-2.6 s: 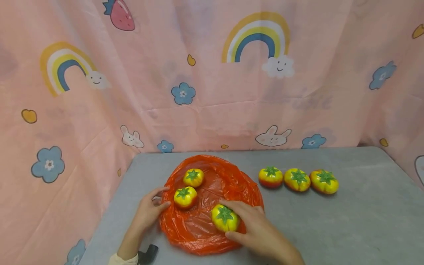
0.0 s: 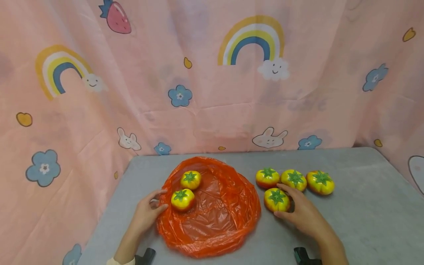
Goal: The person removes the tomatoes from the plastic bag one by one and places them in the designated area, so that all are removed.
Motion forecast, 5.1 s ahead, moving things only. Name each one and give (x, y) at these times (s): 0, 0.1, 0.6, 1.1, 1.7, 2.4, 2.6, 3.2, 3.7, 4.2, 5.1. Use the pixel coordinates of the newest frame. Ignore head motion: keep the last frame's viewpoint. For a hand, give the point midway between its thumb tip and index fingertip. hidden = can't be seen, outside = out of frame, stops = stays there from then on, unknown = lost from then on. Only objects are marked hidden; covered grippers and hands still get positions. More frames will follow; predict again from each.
yellow-red tomato: (183, 199) (183, 199) (183, 199) (183, 199) (183, 199) (183, 199) (183, 199) (183, 199) (183, 201) (183, 205) (193, 205)
right hand: (279, 198) (279, 197) (278, 196) (278, 196) (264, 191) (201, 197) (194, 193) (190, 190) (191, 199) (188, 202) (197, 203)

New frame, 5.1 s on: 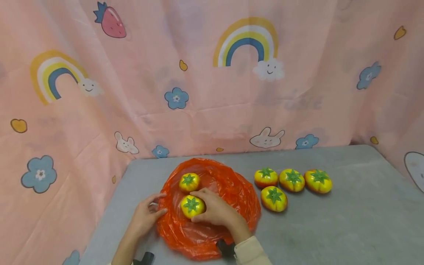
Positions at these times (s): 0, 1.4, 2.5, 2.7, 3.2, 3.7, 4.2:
yellow-red tomato: (192, 207) (201, 205) (215, 208) (221, 208) (233, 210) (240, 218) (257, 208)
right hand: (195, 205) (206, 202) (220, 206) (225, 206) (237, 208) (245, 215) (261, 205)

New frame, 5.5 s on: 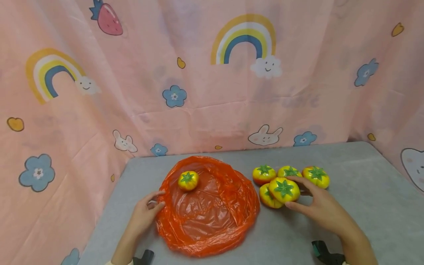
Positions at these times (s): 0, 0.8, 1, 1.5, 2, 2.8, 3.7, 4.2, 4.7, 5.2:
yellow-red tomato: (284, 191) (296, 189) (298, 189) (301, 191) (300, 194) (300, 197) stops
right hand: (289, 189) (301, 186) (305, 187) (308, 188) (305, 192) (306, 194) (306, 195) (306, 194) (295, 181) (233, 177)

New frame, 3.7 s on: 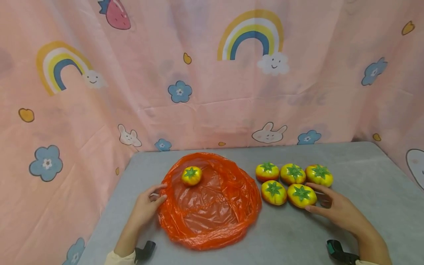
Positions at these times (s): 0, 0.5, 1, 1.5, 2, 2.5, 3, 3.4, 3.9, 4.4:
yellow-red tomato: (191, 176) (191, 176) (191, 176) (191, 176) (191, 176) (191, 176) (191, 178) (190, 180) (189, 183) (191, 185)
right hand: (309, 194) (309, 192) (298, 180) (236, 173) (204, 176) (197, 176) (194, 176) (196, 180) stops

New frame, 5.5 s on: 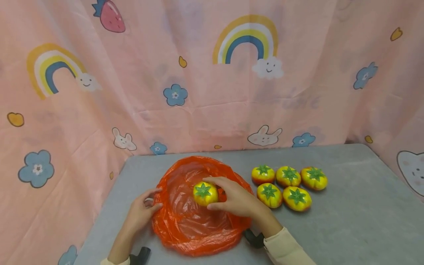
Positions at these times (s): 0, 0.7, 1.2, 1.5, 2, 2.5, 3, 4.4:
yellow-red tomato: (205, 194) (214, 197) (221, 202) (229, 204) (239, 205) (251, 203) (259, 206) (329, 198)
right hand: (210, 192) (218, 195) (225, 200) (233, 202) (243, 204) (254, 202) (263, 202) (332, 193)

